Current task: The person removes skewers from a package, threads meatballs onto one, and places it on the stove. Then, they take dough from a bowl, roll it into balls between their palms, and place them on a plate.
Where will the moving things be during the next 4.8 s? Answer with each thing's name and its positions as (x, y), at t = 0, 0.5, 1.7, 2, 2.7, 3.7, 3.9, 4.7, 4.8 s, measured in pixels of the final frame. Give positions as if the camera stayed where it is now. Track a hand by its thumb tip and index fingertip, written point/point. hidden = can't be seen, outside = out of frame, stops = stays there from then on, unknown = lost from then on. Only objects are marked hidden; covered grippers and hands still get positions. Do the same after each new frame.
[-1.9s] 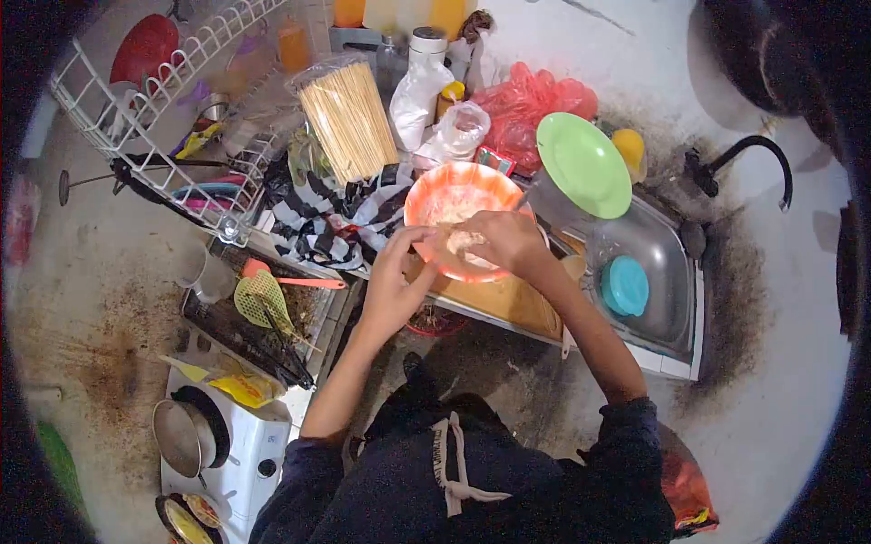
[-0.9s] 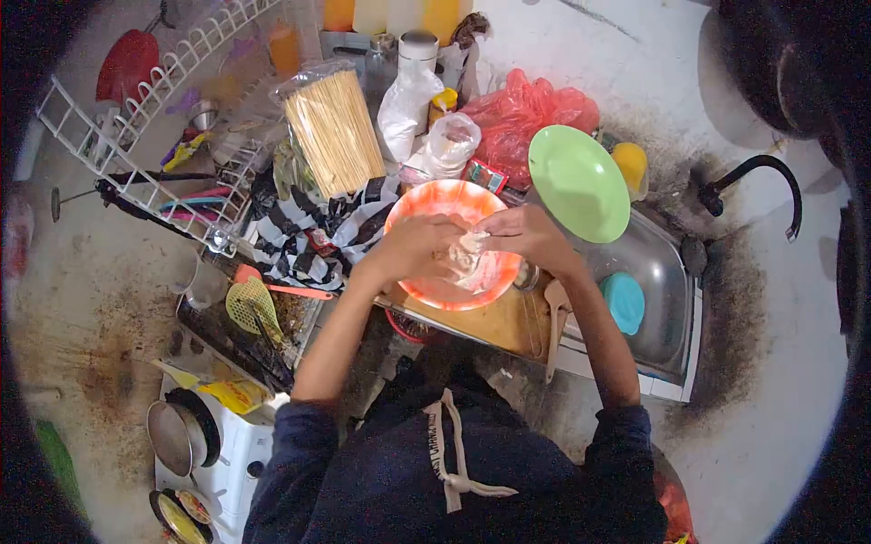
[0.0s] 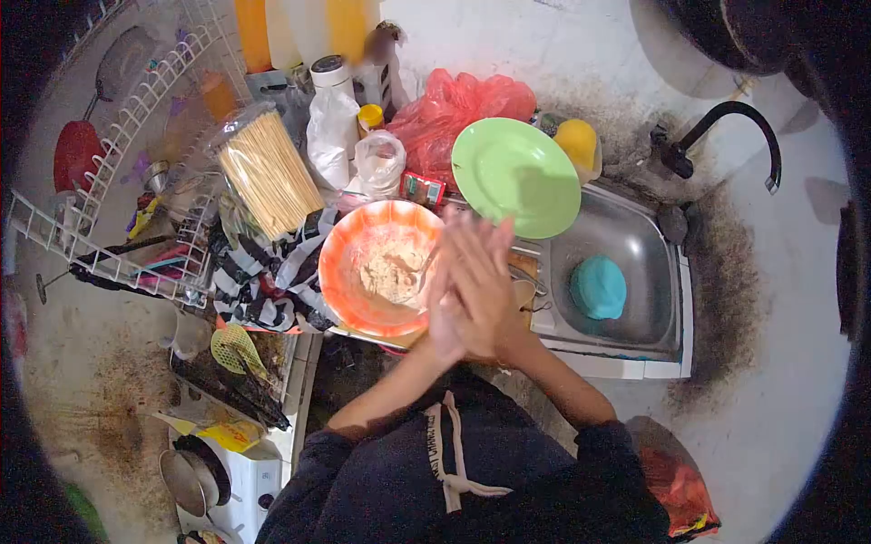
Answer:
left hand: (430, 226)/(477, 201) (451, 235)/(481, 206) (513, 257)/(521, 231) (491, 232)/(527, 215) (495, 176)/(533, 152) (491, 83)/(490, 80) (483, 85)/(495, 87) (295, 147)/(310, 134) (291, 160)/(307, 147)
right hand: (432, 299)/(432, 234) (453, 290)/(491, 222) (512, 269)/(518, 202) (519, 254)/(529, 194) (532, 220)/(531, 163) (549, 137)/(526, 115) (533, 142)/(524, 119) (366, 157)/(365, 155) (369, 159)/(372, 159)

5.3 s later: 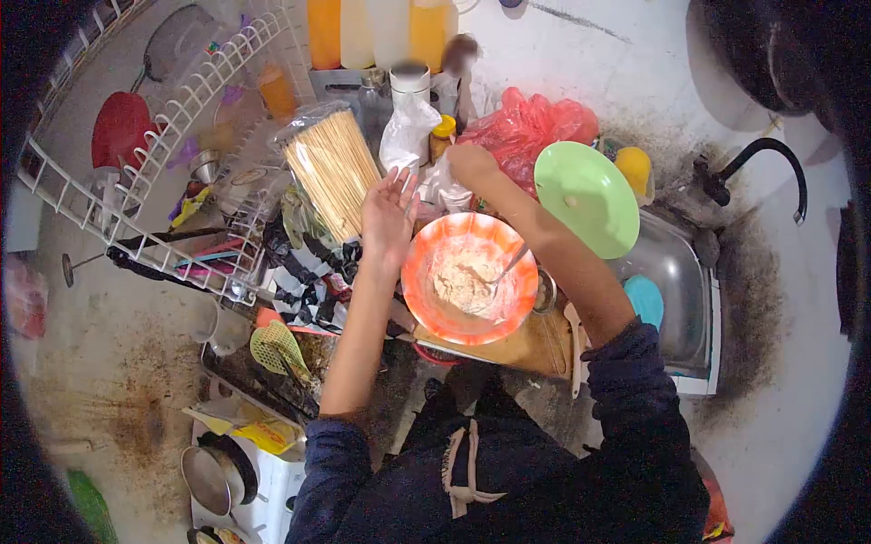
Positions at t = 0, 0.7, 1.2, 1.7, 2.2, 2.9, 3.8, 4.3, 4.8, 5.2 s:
small dough ball: hidden hidden hidden hidden hidden (467, 275) (507, 284) hidden hidden hidden
left hand: (384, 178)/(397, 169) (487, 218)/(518, 193) (451, 249)/(469, 217) (468, 254)/(489, 228) (378, 278)/(384, 242) (469, 282)/(450, 238) (486, 259)/(495, 241) (505, 264)/(538, 229) (513, 258)/(532, 224) (527, 270)/(558, 234)
right hand: (455, 163)/(455, 161) (530, 250)/(507, 243) (478, 313)/(462, 279) (454, 268)/(444, 234) (462, 293)/(458, 287) (475, 280)/(464, 267) (522, 290)/(510, 278) (523, 291)/(531, 235) (519, 314)/(522, 242) (519, 321)/(519, 261)

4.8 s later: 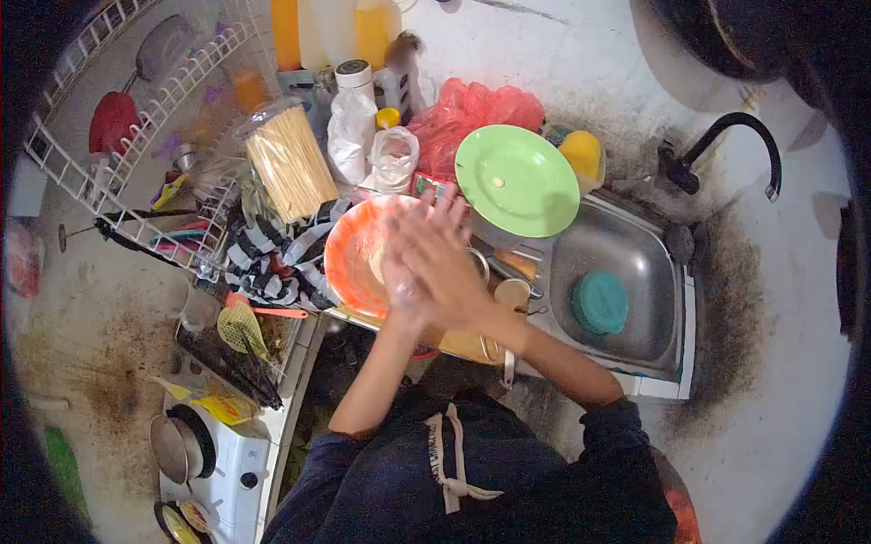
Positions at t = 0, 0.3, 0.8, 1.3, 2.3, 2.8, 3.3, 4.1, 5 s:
left hand: (409, 227)/(438, 198) (415, 236)/(459, 205) (465, 226)/(516, 215) (457, 193)/(496, 158) (508, 185)/(526, 164) (524, 138)/(551, 128) (531, 132)/(560, 131) (409, 121)/(428, 102) (406, 270)/(397, 243)
right hand: (400, 277)/(405, 208) (408, 287)/(407, 227) (458, 272)/(448, 189) (496, 250)/(511, 174) (555, 255)/(553, 168) (562, 176)/(571, 123) (559, 135)/(568, 106) (491, 168)/(483, 145) (404, 255)/(408, 243)

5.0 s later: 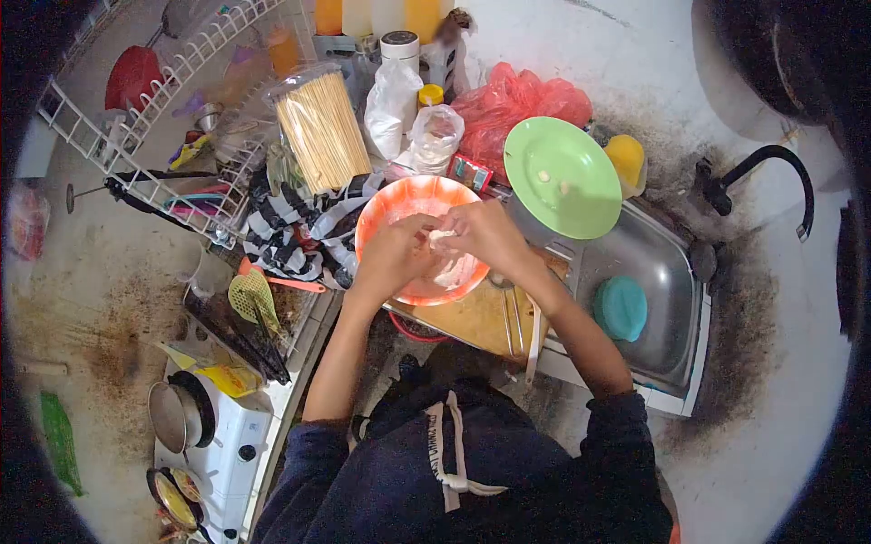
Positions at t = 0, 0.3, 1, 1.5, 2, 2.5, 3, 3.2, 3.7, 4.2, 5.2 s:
small dough ball: (441, 237) (440, 237) (460, 236) hidden hidden hidden (551, 298) (542, 295) (563, 298) (554, 308) (549, 277)
left hand: (444, 258)/(437, 228) (436, 246)/(430, 234) (460, 212)/(479, 195) (478, 209)/(506, 192) (525, 217)/(556, 200) (549, 223)/(582, 218) (562, 237)/(578, 206) (541, 229)/(570, 192) (570, 265)/(584, 199) (580, 275)/(593, 193) (561, 205)/(588, 158)
right hand: (443, 241)/(447, 229) (450, 237)/(454, 230) (474, 253)/(469, 236) (488, 252)/(505, 188) (546, 288)/(547, 218) (587, 266)/(603, 198) (628, 280)/(633, 207) (565, 255)/(614, 209) unknown

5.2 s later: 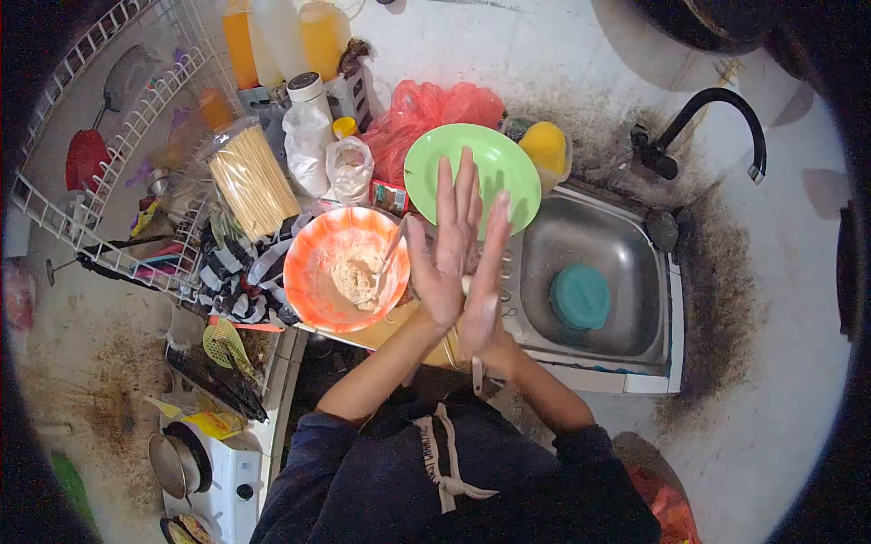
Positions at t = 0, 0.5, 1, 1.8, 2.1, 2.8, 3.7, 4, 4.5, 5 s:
small dough ball: (467, 284) (484, 261) (492, 228) (473, 201) stops
left hand: (415, 217)/(456, 159) (431, 208)/(469, 149) (444, 176)/(476, 135) (368, 122)/(396, 95) (359, 204)/(371, 183) (356, 234)/(367, 214) (350, 289)/(343, 250) (360, 293)/(357, 263) (349, 296)/(357, 253) (330, 229)/(373, 200)
right hand: (480, 278)/(511, 195) (502, 243)/(521, 172) (513, 195)/(537, 135) (524, 153)/(509, 134) (490, 193)/(475, 177) (483, 192)/(476, 181) (364, 283)/(359, 269) (363, 283)/(361, 272) (367, 273)/(360, 261) (370, 292)/(371, 256)

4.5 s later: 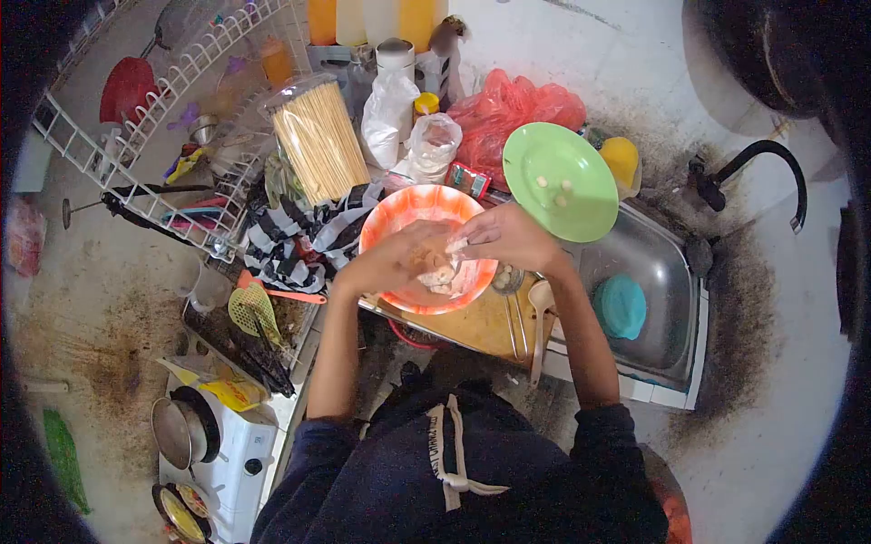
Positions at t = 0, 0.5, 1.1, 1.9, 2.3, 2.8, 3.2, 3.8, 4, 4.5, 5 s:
small dough ball: (456, 246) (464, 266) hidden hidden (541, 291) hidden hidden hidden hidden hidden (585, 208)
left hand: (437, 277)/(448, 233) (444, 205)/(484, 183) (493, 233)/(527, 203) (512, 228)/(544, 194) (504, 236)/(551, 176) (545, 259)/(559, 227) (550, 258)/(565, 224) (553, 200)/(580, 168) (586, 208)/(605, 185) (601, 165)/(614, 163) (579, 114)/(587, 108)
right hand: (465, 255)/(456, 243) (481, 276)/(485, 240) (506, 293)/(518, 225) (522, 273)/(560, 216) (547, 278)/(589, 215) (554, 263)/(600, 209) (580, 259)/(610, 206) (583, 300)/(607, 214) (655, 222)/(646, 165) (632, 175)/(641, 138) (632, 166)/(627, 138)

